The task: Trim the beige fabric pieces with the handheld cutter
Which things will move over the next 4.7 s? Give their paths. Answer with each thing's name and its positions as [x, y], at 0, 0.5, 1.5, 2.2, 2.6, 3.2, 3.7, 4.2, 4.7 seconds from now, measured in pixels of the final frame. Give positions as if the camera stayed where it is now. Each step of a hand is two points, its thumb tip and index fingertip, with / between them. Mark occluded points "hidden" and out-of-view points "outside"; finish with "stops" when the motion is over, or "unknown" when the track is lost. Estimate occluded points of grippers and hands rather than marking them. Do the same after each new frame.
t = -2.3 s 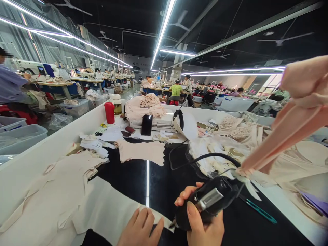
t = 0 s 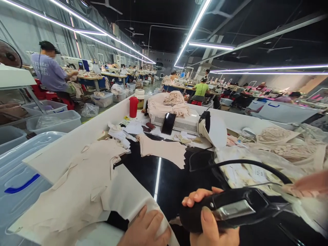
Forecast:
black handheld electric cutter: [228, 210] [217, 201] [209, 174] [275, 208] [240, 209] [243, 225] [229, 220] [226, 222] [228, 224]
beige fabric piece: [134, 204] [133, 203] hidden hidden hidden [136, 206] [135, 211] [129, 211] [128, 209]
right hand: [204, 202]/[213, 192] [196, 194]/[206, 185] [188, 177]/[201, 168] [241, 211]/[259, 193] [210, 203]/[225, 191] [215, 211]/[225, 202] [204, 209]/[214, 199] [205, 213]/[213, 200] [203, 215]/[214, 202]

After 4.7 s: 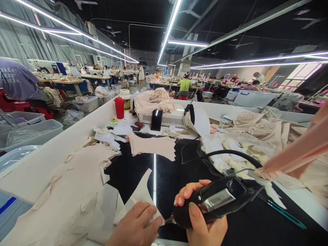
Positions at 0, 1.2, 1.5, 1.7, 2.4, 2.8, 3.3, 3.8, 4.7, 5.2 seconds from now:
black handheld electric cutter: [213, 202] [195, 182] [200, 190] [202, 193] [196, 186] [192, 182] [198, 189] [198, 189] [195, 187] [189, 182]
beige fabric piece: [123, 212] [126, 212] [128, 218] [128, 218] [127, 218] [128, 217] [134, 222] [138, 221] [146, 220] [145, 218]
left hand: [155, 222]/[161, 218] [157, 222]/[161, 218] [154, 229]/[160, 222] [158, 229]/[156, 223] [158, 227]/[156, 217] [156, 223]/[156, 217] [152, 224]/[154, 221] unknown
right hand: [191, 199]/[200, 185] [177, 179]/[186, 171] [180, 186]/[188, 176] [181, 190]/[190, 179] [176, 183]/[186, 173] [172, 178]/[183, 169] [178, 185]/[186, 176] [178, 186]/[187, 177] [176, 183]/[185, 175] [172, 179]/[181, 172]

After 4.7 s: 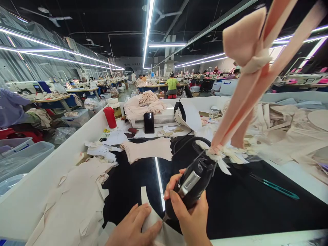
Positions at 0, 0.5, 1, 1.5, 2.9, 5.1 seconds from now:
black handheld electric cutter: [191, 184] [185, 180] [180, 175] [176, 174] [172, 169] hidden
beige fabric piece: [153, 229] [152, 228] [152, 228] [153, 227] [151, 223] [143, 159]
left hand: [155, 245]/[160, 222] [154, 239]/[160, 221] [151, 229]/[159, 220] [151, 224]/[154, 215] [145, 221]/[149, 213] [132, 149]/[129, 147]
right hand: [172, 185]/[180, 175] [168, 181]/[176, 172] [161, 176]/[171, 169] [160, 176]/[169, 168] [156, 169]/[167, 163] [147, 156]/[151, 159]

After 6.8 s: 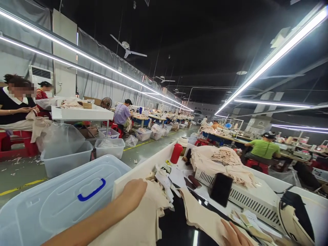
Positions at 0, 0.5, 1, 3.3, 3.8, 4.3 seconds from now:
beige fabric piece: [137, 217] [138, 222] [138, 223] outside outside outside
left hand: [147, 191]/[145, 196] [153, 192]/[148, 196] [156, 197]/[158, 203] outside outside outside

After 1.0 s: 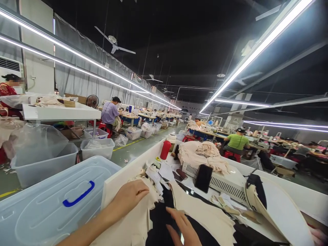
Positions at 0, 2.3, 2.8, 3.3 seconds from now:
beige fabric piece: [131, 219] outside outside outside
left hand: [148, 192]/[149, 197] outside outside outside

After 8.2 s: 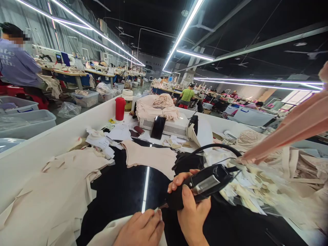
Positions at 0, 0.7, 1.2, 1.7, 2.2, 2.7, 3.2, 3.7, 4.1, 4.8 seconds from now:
black handheld electric cutter: [201, 186] [201, 187] outside outside hidden hidden outside outside hidden hidden
beige fabric piece: [120, 234] [120, 234] [118, 229] [123, 227] [121, 230] [119, 229] [119, 230] [119, 229] [119, 231] [120, 235]
left hand: [160, 230]/[161, 221] [167, 239]/[162, 223] [155, 237]/[159, 228] outside outside outside outside outside outside outside
right hand: [184, 181]/[190, 174] [182, 183]/[189, 173] [234, 232]/[236, 210] outside/[229, 219] outside/[232, 224] outside/[236, 226] [235, 242]/[239, 220] [228, 238]/[233, 220] outside/[239, 230] outside/[246, 235]

